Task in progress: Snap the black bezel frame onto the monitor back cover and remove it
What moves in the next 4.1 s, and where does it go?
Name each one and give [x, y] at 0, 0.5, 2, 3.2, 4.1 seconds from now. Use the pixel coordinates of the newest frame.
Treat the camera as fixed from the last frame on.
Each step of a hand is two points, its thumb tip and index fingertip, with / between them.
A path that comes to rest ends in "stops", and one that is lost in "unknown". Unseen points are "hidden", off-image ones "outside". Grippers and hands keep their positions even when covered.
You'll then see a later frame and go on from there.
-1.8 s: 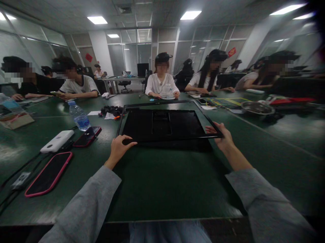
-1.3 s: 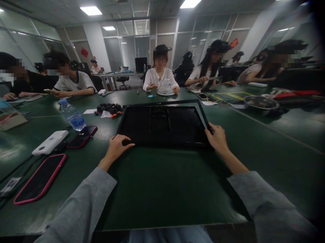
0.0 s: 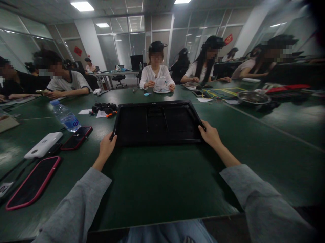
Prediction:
black rectangular bezel frame: [157, 122] [157, 124] [155, 126] [156, 127] [163, 128]
black monitor back cover: [157, 124] [157, 124] [155, 126] [156, 128] [163, 129]
left hand: [116, 135]/[116, 132] [118, 137]/[116, 133] [130, 140]/[131, 131] [115, 134]/[112, 132] [110, 131]/[114, 133]
right hand: [200, 126]/[200, 121] [199, 127]/[201, 121] [186, 130]/[185, 123] unknown

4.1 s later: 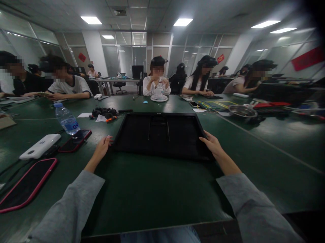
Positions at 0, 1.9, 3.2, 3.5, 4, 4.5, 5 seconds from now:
black rectangular bezel frame: [160, 135] hidden [151, 134] [151, 135] [151, 137] stops
black monitor back cover: [160, 136] [241, 133] stops
left hand: [110, 135]/[112, 138] [110, 135]/[107, 131] [112, 137]/[112, 140] [113, 137]/[111, 141] [114, 141]/[113, 144] [111, 142]/[110, 141] [109, 143]/[108, 141]

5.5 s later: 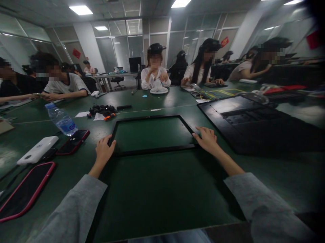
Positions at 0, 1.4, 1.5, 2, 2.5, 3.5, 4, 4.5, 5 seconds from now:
black rectangular bezel frame: [152, 134] [156, 113] [157, 112] [153, 124] [153, 131] [152, 131] [152, 130] [158, 112] [151, 108]
black monitor back cover: [253, 123] [253, 123] [253, 123] [253, 123] [253, 123] [253, 123] [239, 126] [224, 129] [153, 128]
left hand: [114, 141]/[112, 136] [112, 136]/[109, 132] [112, 137]/[109, 131] [111, 139]/[112, 136] [114, 142]/[114, 141] [126, 149]/[124, 147] [126, 148]/[123, 147] [121, 141]/[118, 140] [119, 141]/[116, 140]
right hand: [193, 133]/[195, 128] [202, 127]/[204, 120] [200, 128]/[203, 122] [198, 132]/[197, 130] [197, 134]/[195, 133] [251, 141]/[278, 134] unknown

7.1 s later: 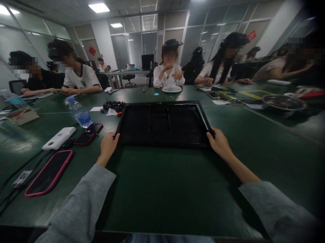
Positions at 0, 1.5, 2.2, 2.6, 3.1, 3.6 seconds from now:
left hand: [118, 134]/[117, 134] [120, 135]/[117, 134] [122, 132]/[119, 138] [121, 133]/[120, 138] stops
right hand: [207, 132]/[206, 128] [207, 134]/[206, 126] [212, 133]/[210, 125] stops

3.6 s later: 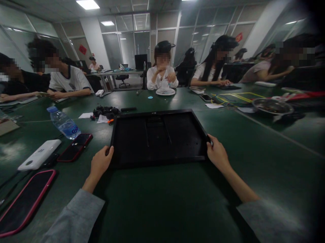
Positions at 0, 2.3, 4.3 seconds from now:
clear water bottle with blue cap: [64, 124] [72, 158] [44, 161]
left hand: [113, 148]/[111, 154] [86, 167]/[59, 156] [78, 159]/[52, 150]
right hand: [208, 143]/[207, 135] [182, 146]/[175, 136] [213, 141]/[218, 135]

